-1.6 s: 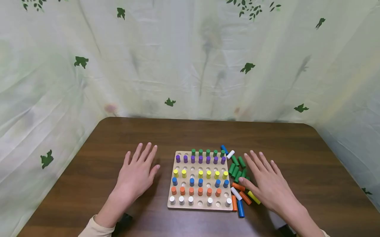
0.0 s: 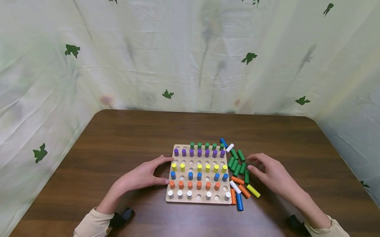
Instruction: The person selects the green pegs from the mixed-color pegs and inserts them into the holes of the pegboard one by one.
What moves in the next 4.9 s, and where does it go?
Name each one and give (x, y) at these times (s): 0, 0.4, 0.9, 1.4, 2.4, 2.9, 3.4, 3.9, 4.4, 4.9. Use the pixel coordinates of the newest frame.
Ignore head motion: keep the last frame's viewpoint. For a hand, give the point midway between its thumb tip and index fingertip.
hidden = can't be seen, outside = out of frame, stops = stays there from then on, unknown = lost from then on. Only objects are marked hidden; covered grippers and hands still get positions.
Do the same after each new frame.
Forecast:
green peg: (247, 178) (247, 178) (247, 178) (247, 178) (244, 171) (238, 165) (231, 161) (227, 161) (225, 161) (224, 162)
right hand: (241, 164) (241, 169) (240, 172) (239, 172) (236, 167) (231, 163) (226, 160) (222, 160) (220, 161) (218, 162)

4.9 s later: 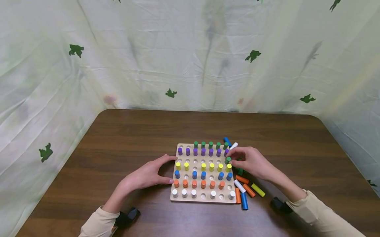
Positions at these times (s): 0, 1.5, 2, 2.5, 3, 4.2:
right hand: (222, 161) (240, 162) stops

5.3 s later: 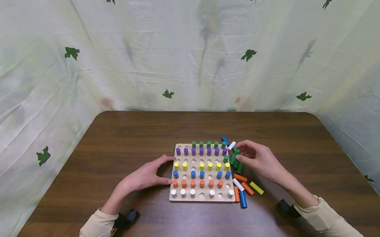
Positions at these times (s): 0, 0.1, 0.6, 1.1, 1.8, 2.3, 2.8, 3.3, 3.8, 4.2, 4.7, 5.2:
green peg: (236, 155) (235, 155) (230, 153) (225, 153) (221, 156) (219, 158) stops
right hand: (229, 153) (229, 153) (224, 151) (220, 152) (215, 155) (213, 157) (213, 159) (212, 158) (219, 153) (226, 152) (235, 150) (236, 150)

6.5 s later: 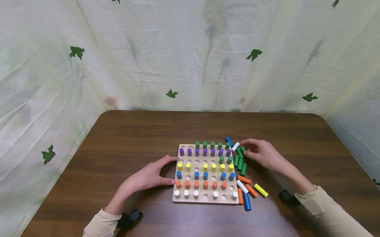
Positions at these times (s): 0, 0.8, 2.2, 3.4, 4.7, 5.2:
green peg: (244, 151) (241, 149) (233, 150) (220, 153) (215, 158) (215, 157)
right hand: (237, 149) (235, 148) (228, 149) (215, 152) (209, 157) (209, 157)

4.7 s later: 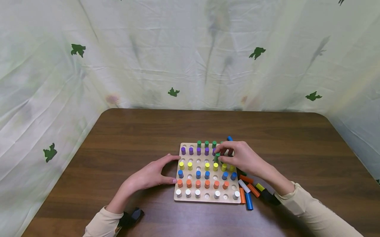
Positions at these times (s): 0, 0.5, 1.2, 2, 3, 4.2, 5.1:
right hand: (211, 157) (211, 157) (210, 158) (211, 157) (223, 153) (239, 164) (239, 167)

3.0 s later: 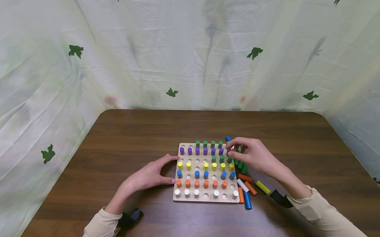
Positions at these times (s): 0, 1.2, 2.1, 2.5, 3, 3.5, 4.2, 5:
green peg: (244, 169) (244, 169) (245, 167) (245, 168) (245, 167) (245, 166) (245, 160) (239, 154)
right hand: (222, 153) (238, 163) (238, 167) (237, 168) (238, 167) (238, 164) (238, 159) (232, 153)

